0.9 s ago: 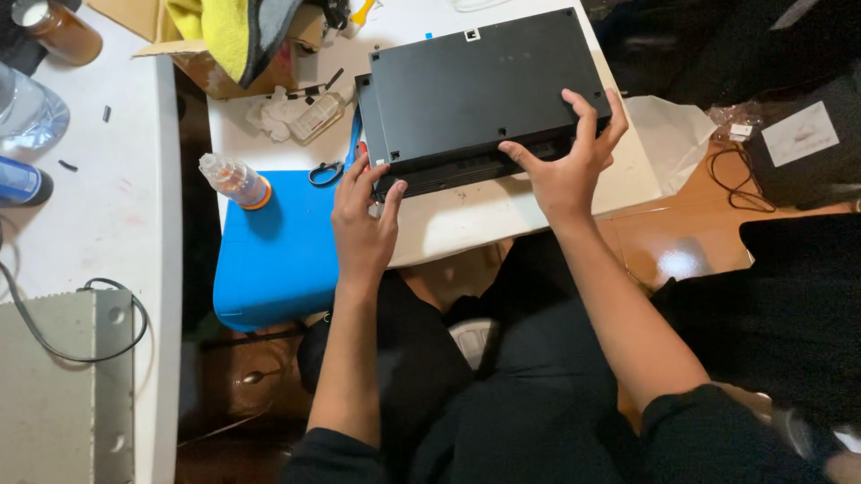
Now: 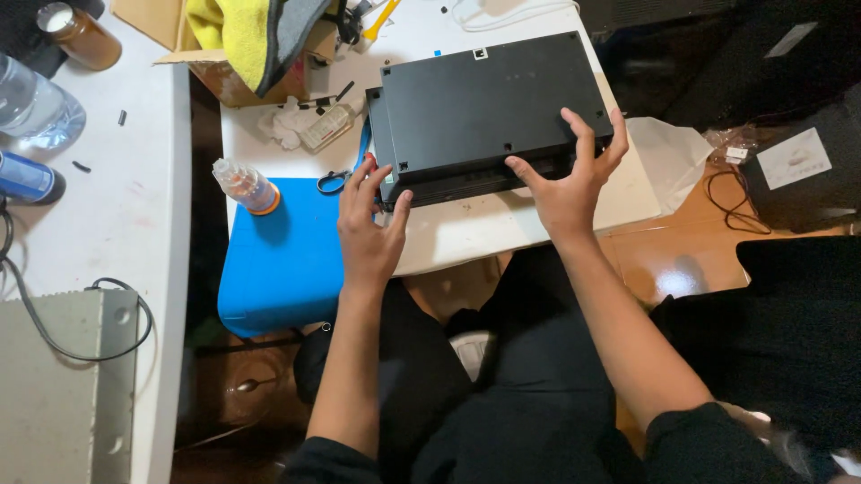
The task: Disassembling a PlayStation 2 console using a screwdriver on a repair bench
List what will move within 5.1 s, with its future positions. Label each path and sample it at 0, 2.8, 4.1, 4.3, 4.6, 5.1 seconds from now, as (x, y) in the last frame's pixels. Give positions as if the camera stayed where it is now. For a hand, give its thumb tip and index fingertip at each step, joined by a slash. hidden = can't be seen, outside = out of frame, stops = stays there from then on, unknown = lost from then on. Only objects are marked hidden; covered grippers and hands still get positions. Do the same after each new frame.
left hand: (409, 192)/(391, 168) (432, 217)/(420, 229) (394, 208)/(391, 174) (390, 211)/(390, 172) (383, 221)/(385, 170) (361, 190)/(362, 162)

